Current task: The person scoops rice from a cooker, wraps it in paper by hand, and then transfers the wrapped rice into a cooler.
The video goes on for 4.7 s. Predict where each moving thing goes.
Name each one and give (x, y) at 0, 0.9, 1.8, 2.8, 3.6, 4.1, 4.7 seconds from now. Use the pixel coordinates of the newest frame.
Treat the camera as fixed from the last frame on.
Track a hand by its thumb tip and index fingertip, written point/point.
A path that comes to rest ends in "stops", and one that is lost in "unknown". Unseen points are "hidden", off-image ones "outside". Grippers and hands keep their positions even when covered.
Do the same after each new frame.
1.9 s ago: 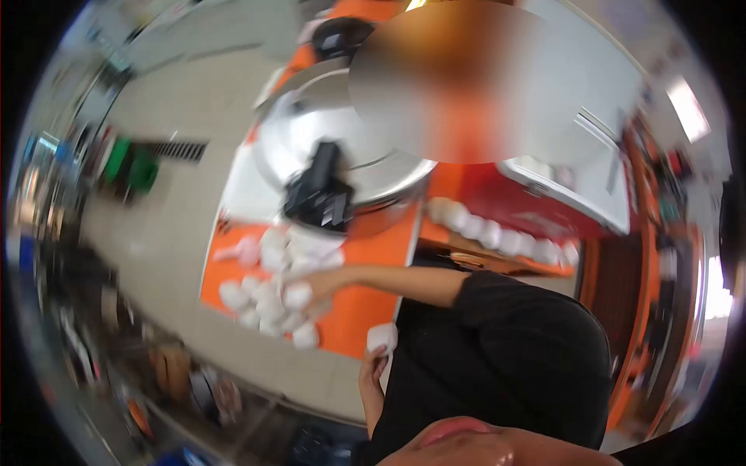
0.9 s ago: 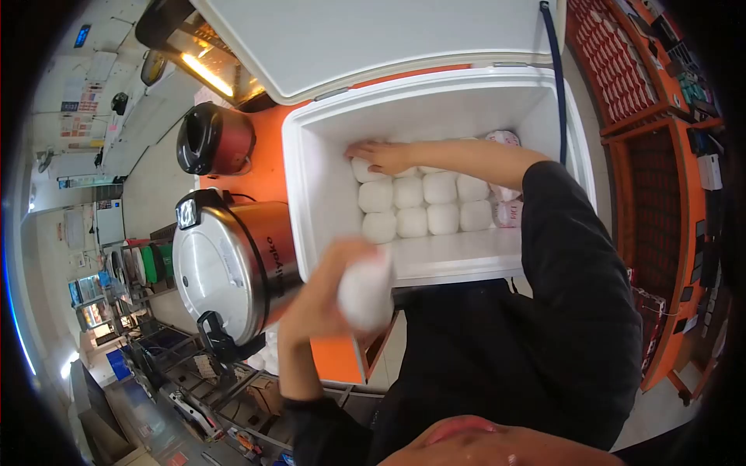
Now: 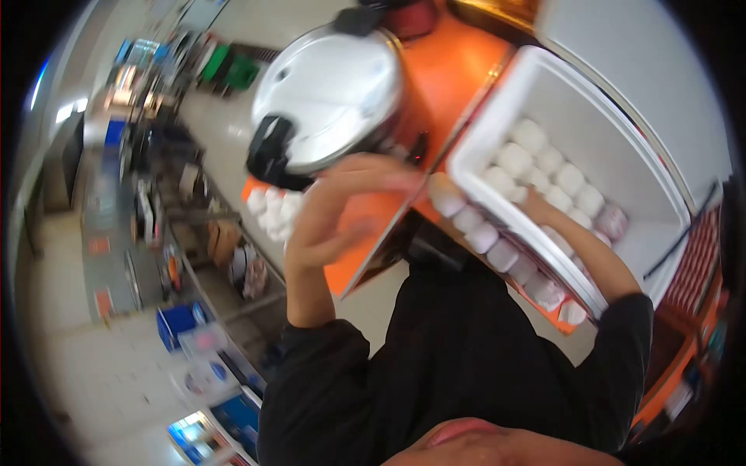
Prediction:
white paper-wrapped rice ball: hidden (269, 211) (558, 166) (556, 158) stops
white paper-wrapped rice ball: hidden (328, 263) (446, 234) (548, 185) hidden hidden hidden
white paper-wrapped rice ball: hidden hidden hidden hidden hidden (292, 198) (282, 229)
white paper-wrapped rice ball: hidden hidden hidden hidden (284, 214) (275, 239) (327, 261)
left hand: (383, 216)/(403, 174) (339, 265)/(320, 252) (445, 272)/(468, 195) (500, 162)/(511, 154) (290, 221)/(275, 204) (263, 238)/(269, 228) (287, 242)/(296, 229)
right hand: (506, 203)/(528, 181) (272, 232)/(260, 219) (557, 186)/(557, 152) (549, 176)/(554, 173) (538, 114)/(545, 108) (297, 204)/(283, 201) (276, 234)/(278, 210)

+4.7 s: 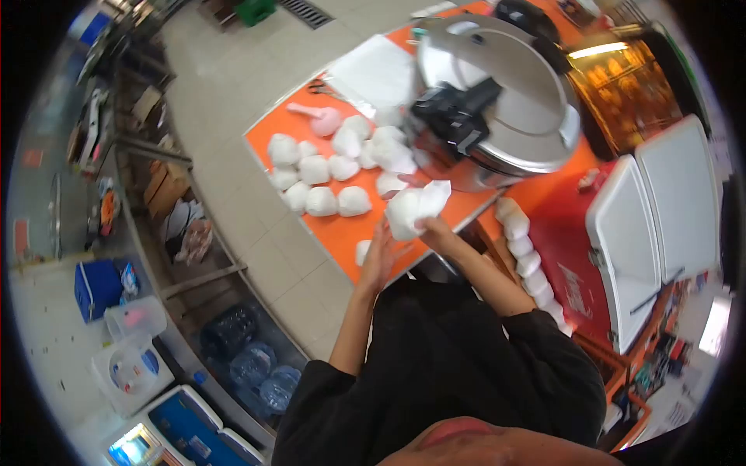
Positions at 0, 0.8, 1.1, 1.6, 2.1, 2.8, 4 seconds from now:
white paper-wrapped rice ball: (411, 211) (659, 292) (597, 257) (574, 267) stops
white paper-wrapped rice ball: (365, 253) (365, 253) (365, 253) (365, 251) (599, 281) (583, 252) hidden
left hand: (399, 228)/(392, 212) (642, 314)/(659, 269) (577, 253)/(581, 238) (390, 252)/(370, 228) (602, 300)/(609, 264) (562, 279)/(566, 275) (390, 262)/(398, 238)
right hand: (413, 218)/(401, 182) (658, 298)/(667, 277) (599, 265)/(602, 248) (580, 255)/(582, 249) (599, 243)/(596, 238) (585, 255)/(590, 247) (391, 214)/(387, 196)

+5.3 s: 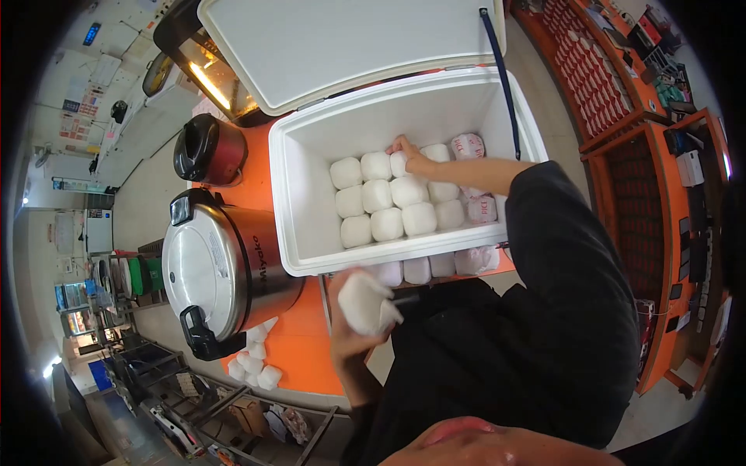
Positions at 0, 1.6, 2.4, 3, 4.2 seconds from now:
white paper-wrapped rice ball: (366, 303) hidden hidden (450, 208) hidden
white paper-wrapped rice ball: hidden hidden (342, 343) (430, 159) (427, 160)
white paper-wrapped rice ball: hidden (282, 371) (313, 371) (339, 324) (441, 188)
left hand: (395, 324)/(355, 267) (286, 374)/(267, 369) (318, 376)/(306, 360) (355, 330)/(335, 294) (457, 193)/(459, 172)
right hand: (405, 162)/(389, 144) (267, 351)/(259, 342) (312, 397)/(296, 351) (437, 175)/(420, 143) (432, 145)/(435, 138)

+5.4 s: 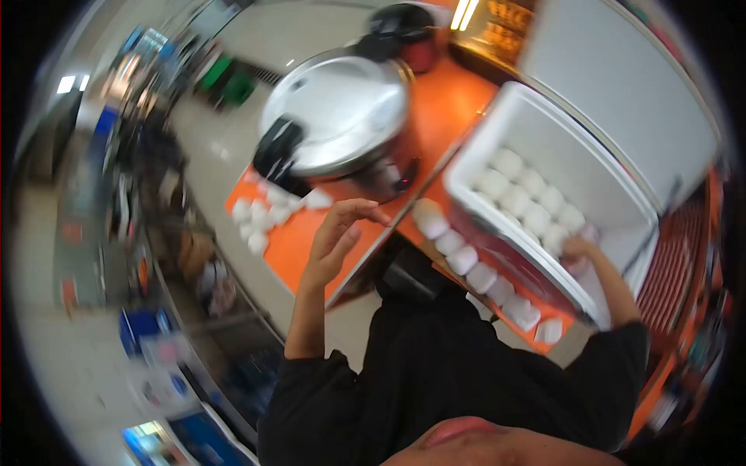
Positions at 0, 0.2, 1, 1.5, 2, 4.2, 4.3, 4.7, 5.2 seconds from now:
white paper-wrapped rice ball: (261, 220) (261, 220) (264, 236) (323, 253) (532, 164) hidden hidden hidden hidden
white paper-wrapped rice ball: (258, 242) (258, 242) (293, 271) (305, 280) (418, 246) hidden hidden hidden hidden
white paper-wrapped rice ball: hidden (255, 210) (255, 210) (255, 210) (255, 210) (255, 210) (255, 210) (247, 216) (451, 208)
white paper-wrapped rice ball: hidden hidden hidden hidden hidden (244, 219) (248, 234) (263, 281) (313, 262)
white paper-wrapped rice ball: hidden hidden hidden hidden hidden (263, 221) (260, 231) (262, 247) (262, 247)
left hand: (367, 229)/(379, 210) (294, 270)/(291, 261) (299, 272)/(279, 261) (312, 282)/(304, 263) (404, 286)/(440, 218) (253, 222)/(240, 208) (252, 228)/(237, 223) (255, 282)/(251, 267) (300, 276)/(318, 254)
right hand: (563, 250)/(564, 249) (583, 236)/(585, 237) (264, 241)/(256, 237) (319, 258)/(321, 243) (521, 184)/(527, 146) (300, 198)/(295, 192) (257, 227)/(251, 219) (244, 221)/(247, 209) (432, 202)/(447, 157)

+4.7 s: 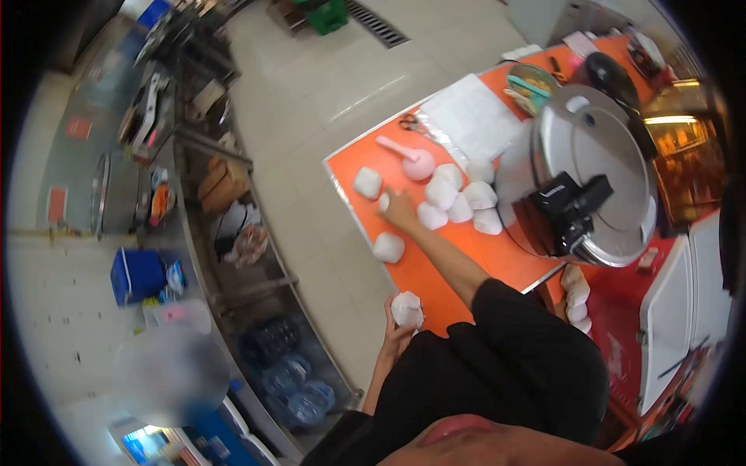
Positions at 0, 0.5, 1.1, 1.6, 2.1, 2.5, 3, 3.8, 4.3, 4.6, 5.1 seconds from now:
white paper-wrapped rice ball: (386, 203) (676, 358) (646, 269) stops
white paper-wrapped rice ball: (407, 310) (510, 317) (680, 348) (628, 326) (630, 310) hidden hidden (629, 321) stops
white paper-wrapped rice ball: (388, 247) (388, 247) (388, 247) (388, 247) (388, 247) (390, 247) (452, 282) (550, 338) (671, 339) (672, 309) (647, 284)
white paper-wrapped rice ball: (367, 183) (367, 183) (367, 183) (367, 183) (367, 183) (367, 183) (368, 187) (680, 331) (639, 304) stops
left hand: (414, 320)/(398, 290) (501, 338)/(512, 310) (664, 358)/(682, 339) (622, 327)/(629, 323) (606, 324)/(611, 309) (400, 257)/(397, 235) (446, 313)/(434, 288) (562, 346)/(557, 325) (666, 355)/(680, 325) (675, 316)/(693, 305) (613, 341)/(615, 332)
right hand: (381, 208)/(388, 192) (684, 367)/(684, 326) (643, 275)/(654, 262) (633, 312)/(629, 306) (623, 318)/(627, 301) (586, 329)/(582, 325) (363, 203)/(359, 184) (683, 336)/(684, 322) (655, 298)/(656, 286) (678, 305)/(671, 297) (647, 277)/(655, 277)

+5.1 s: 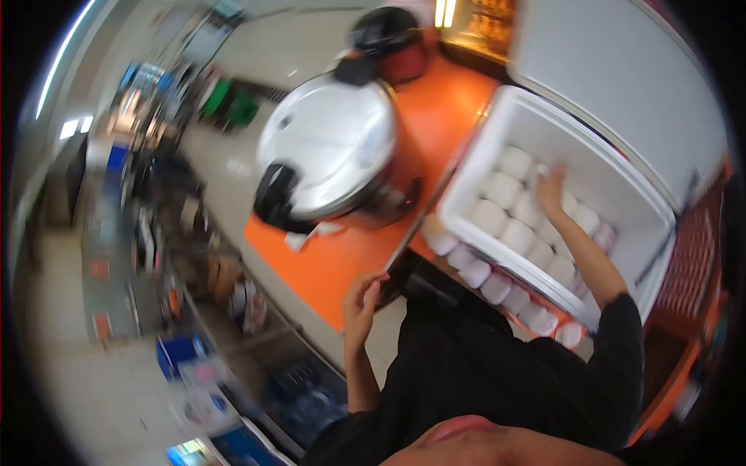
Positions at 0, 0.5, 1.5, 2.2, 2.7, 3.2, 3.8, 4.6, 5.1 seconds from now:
white paper-wrapped rice ball: hidden hidden (381, 304) (585, 201) (536, 220) hidden hidden hidden (546, 220)
white paper-wrapped rice ball: hidden hidden (287, 272) (556, 260) (544, 256) stops
white paper-wrapped rice ball: hidden hidden (310, 266) (310, 266) (310, 266) (310, 266) (327, 263) (520, 286) (560, 193)
white paper-wrapped rice ball: hidden hidden hidden hidden hidden hidden (299, 226) (313, 227) (382, 317)
left hand: (378, 279)/(382, 269) (295, 235)/(282, 215) (274, 276)/(277, 255) (553, 269)/(573, 250) (564, 252)/(577, 236) (336, 297)/(338, 290) (335, 272)/(329, 251) (324, 234)/(309, 217) (384, 316)/(386, 294)
right hand: (537, 170)/(554, 162) (397, 233)/(394, 222) (364, 332)/(359, 290) (591, 225)/(593, 193) (550, 232)/(552, 201) (555, 227)/(559, 198) (486, 231)/(491, 215) (520, 299)/(547, 245) (566, 188)/(572, 193)

